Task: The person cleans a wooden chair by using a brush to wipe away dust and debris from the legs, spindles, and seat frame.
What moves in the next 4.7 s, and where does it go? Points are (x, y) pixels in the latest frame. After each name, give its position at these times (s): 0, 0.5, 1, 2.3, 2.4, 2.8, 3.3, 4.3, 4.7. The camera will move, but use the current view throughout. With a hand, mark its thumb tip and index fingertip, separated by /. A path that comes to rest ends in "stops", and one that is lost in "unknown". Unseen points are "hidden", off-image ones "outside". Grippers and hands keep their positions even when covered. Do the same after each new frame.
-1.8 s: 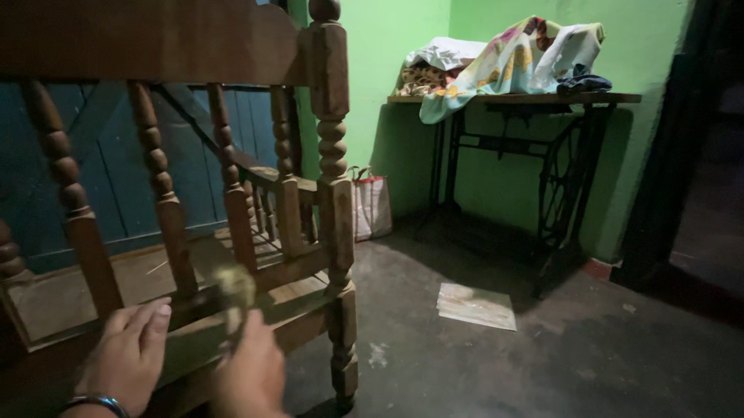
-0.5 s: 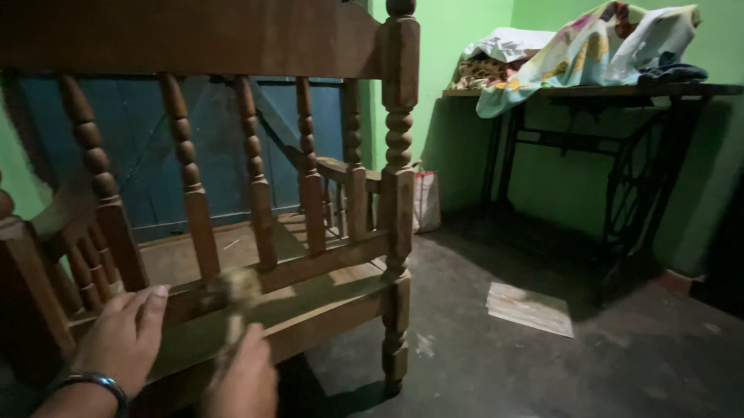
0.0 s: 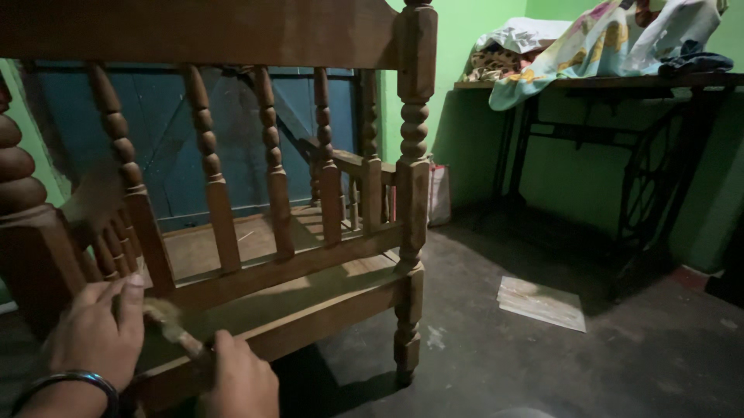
small paintbrush with pale bristles: (173, 329) (147, 383) (191, 354) (344, 298) (367, 289) (371, 276) (398, 274) (364, 289) (329, 311)
left hand: (132, 283)/(133, 286) (136, 288)/(134, 296) (162, 302)/(161, 330) (293, 288)/(277, 321) (298, 288)/(282, 321) (313, 290)/(296, 323) (311, 288)/(295, 321) (286, 300)/(277, 306) (270, 303)/(262, 296)
right hand: (203, 384)/(216, 336) (168, 415)/(183, 383) (200, 352)/(223, 355) (361, 287)/(363, 285) (382, 275)/(388, 275) (376, 277)/(379, 277) (405, 273)/(406, 269) (364, 303)/(359, 303) (338, 354)/(340, 328)

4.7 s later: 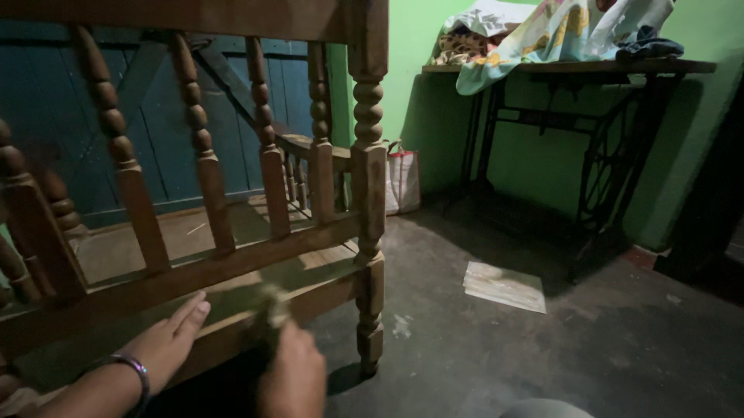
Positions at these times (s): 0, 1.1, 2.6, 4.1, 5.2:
small paintbrush with pale bristles: (274, 310) outside (392, 324) (400, 325) (370, 277)
left hand: (204, 305)/(197, 295) (121, 335)/(118, 336) (328, 284)/(332, 307) (322, 315)/(319, 331) (307, 294)/(298, 310)
right hand: (285, 358)/(287, 329) outside (396, 337)/(406, 332) (402, 342)/(406, 342) (396, 297)/(394, 284)

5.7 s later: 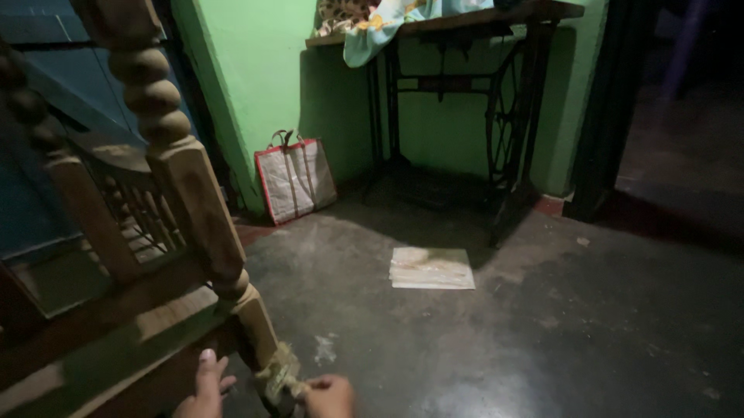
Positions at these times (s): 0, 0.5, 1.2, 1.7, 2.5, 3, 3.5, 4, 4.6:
small paintbrush with pale bristles: (282, 377) (302, 382) outside outside (293, 387) outside (301, 391) outside outside
left hand: (203, 351)/(212, 363) (215, 363)/(229, 377) (208, 393)/(211, 409) (213, 401)/outside (212, 387)/(216, 403) (213, 388)/(219, 405) (222, 388)/(229, 400) (150, 396)/outside outside
right hand: (301, 386)/(308, 385) (308, 396)/(318, 397) outside outside (310, 396)/(308, 393) outside (310, 413)/(313, 417) outside outside

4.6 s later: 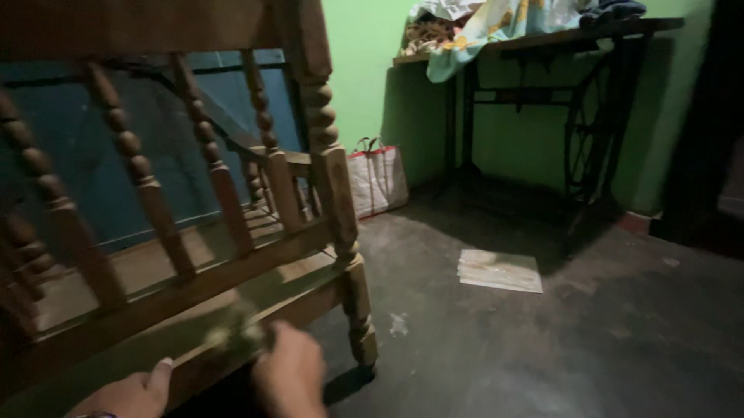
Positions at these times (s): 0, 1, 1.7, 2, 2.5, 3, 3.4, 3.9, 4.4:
small paintbrush with pale bristles: (244, 336) hidden hidden (9, 379) outside outside outside outside outside
left hand: (156, 393)/(146, 379) (25, 348)/(18, 408) outside outside outside outside outside outside outside
right hand: (255, 357)/(259, 338) outside outside (54, 414)/(55, 405) outside outside outside outside outside

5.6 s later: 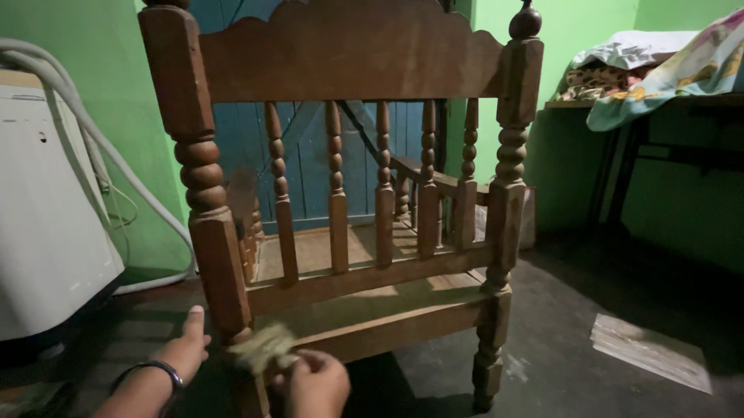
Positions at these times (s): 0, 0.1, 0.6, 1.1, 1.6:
small paintbrush with pale bristles: (271, 351) (288, 341) (256, 357) (243, 366) (257, 353)
right hand: (297, 360)/(298, 356) (297, 354)/(299, 349) (293, 364)/(294, 360) (272, 375)/(275, 367) (290, 369)/(288, 366)

